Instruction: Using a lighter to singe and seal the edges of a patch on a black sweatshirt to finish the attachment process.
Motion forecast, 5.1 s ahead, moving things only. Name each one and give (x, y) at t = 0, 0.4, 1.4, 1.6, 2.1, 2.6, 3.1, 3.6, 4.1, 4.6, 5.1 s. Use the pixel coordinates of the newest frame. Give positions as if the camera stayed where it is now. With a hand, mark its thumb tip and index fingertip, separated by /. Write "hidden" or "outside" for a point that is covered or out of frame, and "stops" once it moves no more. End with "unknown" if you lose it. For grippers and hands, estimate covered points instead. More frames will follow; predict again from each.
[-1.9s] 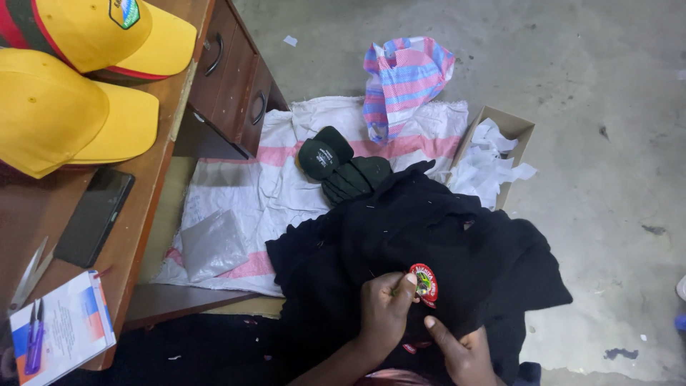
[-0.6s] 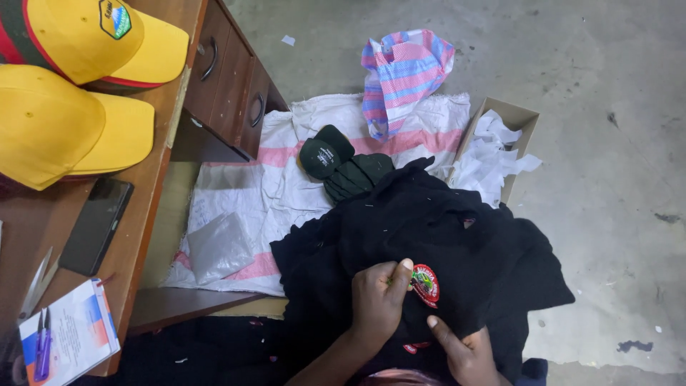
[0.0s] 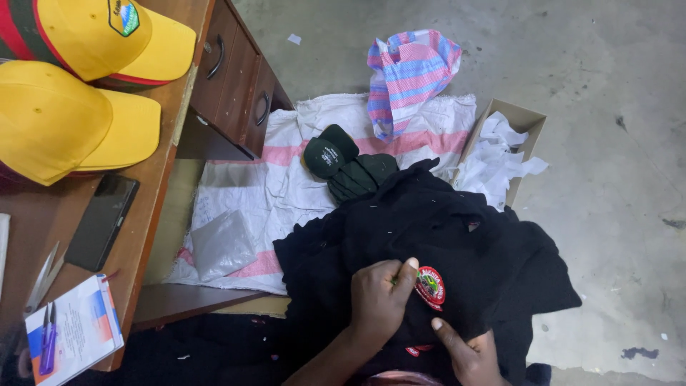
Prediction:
green lighter: (414, 279) (412, 279) hidden hidden (428, 383) (388, 238) (346, 229) (329, 205) (277, 174) (257, 273) (263, 250)
black sweatshirt with red patch: (448, 265) (452, 263) (449, 265) (449, 265) (451, 270) (452, 291) outside stops
black sweatshirt with red patch: (303, 253) (303, 253) (303, 253) (303, 253) (303, 253) (303, 253) (303, 253) (306, 210) (322, 175) (390, 201) (338, 211)
left hand: (413, 264)/(396, 292) (410, 268)/(405, 293) (417, 284)/(404, 306) (423, 288)/(412, 307) (409, 357)/(422, 364) (400, 260)/(399, 230) (363, 250)/(364, 236) (339, 217)/(327, 200) (309, 183)/(296, 184) (297, 269)/(288, 259) (283, 233)/(271, 231)
right hand: (437, 326)/(436, 293) (444, 324)/(447, 295) (441, 333)/(440, 318) (440, 331)/(441, 337) (440, 347)/(438, 312) unknown

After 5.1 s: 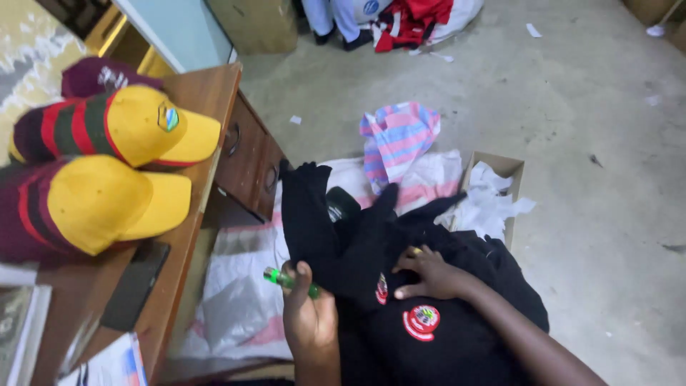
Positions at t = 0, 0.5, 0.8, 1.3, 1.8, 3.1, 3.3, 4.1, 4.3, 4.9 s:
green lighter: (289, 282) (242, 309) (253, 298) (408, 292) (403, 333) (162, 318) stops
black sweatshirt with red patch: (348, 247) (327, 254) (416, 258) (465, 299) (451, 293) (430, 300) (433, 299) (455, 169) (382, 101) (424, 260)
left hand: (303, 269)/(292, 269) (258, 289)/(255, 286) (288, 279)/(271, 283) (427, 303)/(422, 279) (393, 324)/(383, 308) (410, 370)/(409, 319) (422, 382)/(418, 345) (302, 164)/(301, 149) (329, 212)/(298, 161) (322, 325)/(319, 304)
right hand: (400, 289)/(398, 268) (399, 261)/(406, 242) (493, 311)/(470, 296) (462, 379)/(444, 349) (473, 371)/(462, 358) outside/(513, 373) outside (546, 171)/(539, 175) (505, 190)/(511, 201) (580, 287)/(587, 291)

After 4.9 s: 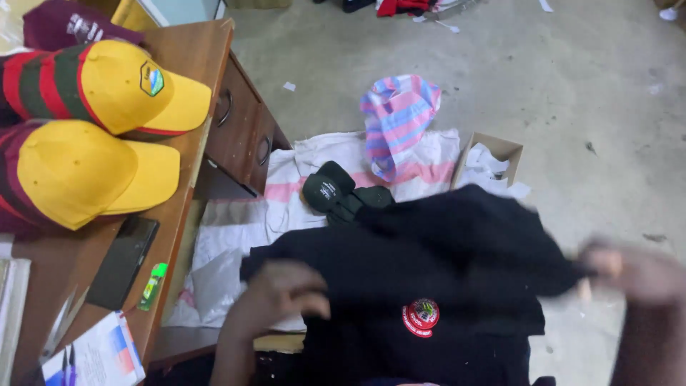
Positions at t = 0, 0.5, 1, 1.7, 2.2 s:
black sweatshirt with red patch: (429, 252) (428, 284) (434, 285) (441, 290) (446, 287)
left hand: (324, 306)/(321, 286) (357, 338)/(356, 334) (327, 327)/(329, 310) (370, 309)/(360, 312) (379, 291)/(376, 279)
right hand: (580, 292)/(585, 297) (542, 324)/(530, 320) (533, 296)/(518, 289) (534, 311)/(542, 300) (532, 293)/(557, 272)

